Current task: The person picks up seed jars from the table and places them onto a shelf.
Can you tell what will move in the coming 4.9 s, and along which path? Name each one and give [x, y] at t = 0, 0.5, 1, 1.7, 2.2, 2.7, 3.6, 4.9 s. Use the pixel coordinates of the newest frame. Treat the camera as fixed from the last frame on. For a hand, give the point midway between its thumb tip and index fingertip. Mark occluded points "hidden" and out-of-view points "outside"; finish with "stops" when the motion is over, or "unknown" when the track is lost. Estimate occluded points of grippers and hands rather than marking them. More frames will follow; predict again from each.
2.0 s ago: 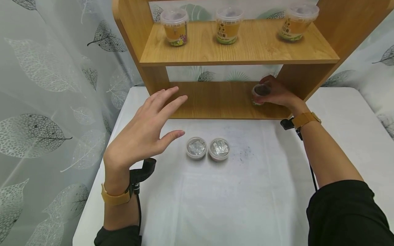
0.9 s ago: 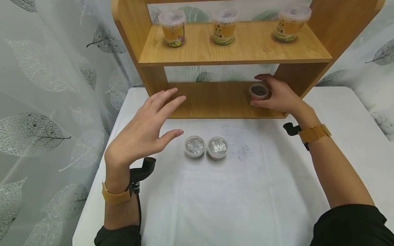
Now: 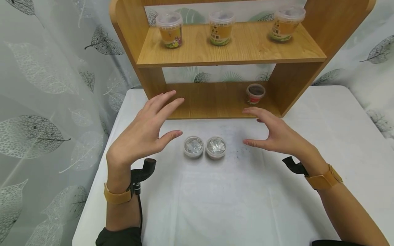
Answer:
small red-labeled seed jar: [215, 148] [215, 148] [215, 148] [215, 148] [216, 148] [216, 148] [225, 128] [223, 85]
right hand: [246, 128] [248, 135] [242, 136] [221, 142] [217, 152] [216, 153] [224, 134] [221, 85]

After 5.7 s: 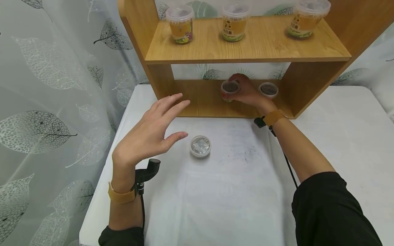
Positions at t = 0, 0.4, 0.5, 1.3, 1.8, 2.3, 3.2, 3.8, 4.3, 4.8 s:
small red-labeled seed jar: [200, 147] [200, 147] [200, 147] [200, 147] [200, 147] [200, 147] [200, 147] [205, 147] [204, 146] [192, 118]
left hand: [189, 119] [193, 119] [194, 120] [199, 123] [200, 123] [200, 124] [213, 142] [212, 151] [210, 149] [202, 123]
right hand: [230, 89] [233, 88] [235, 89] [244, 110] [254, 124] [261, 127] [266, 125] [266, 129] unknown

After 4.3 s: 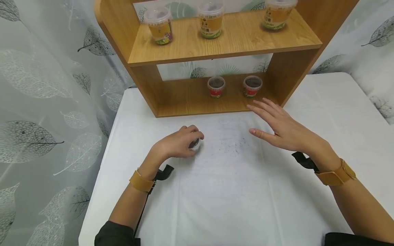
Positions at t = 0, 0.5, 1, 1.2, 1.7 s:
small red-labeled seed jar: [193, 143] [179, 117] [173, 101] [175, 96] hidden
left hand: [199, 145] [189, 120] [182, 102] [182, 97] unknown

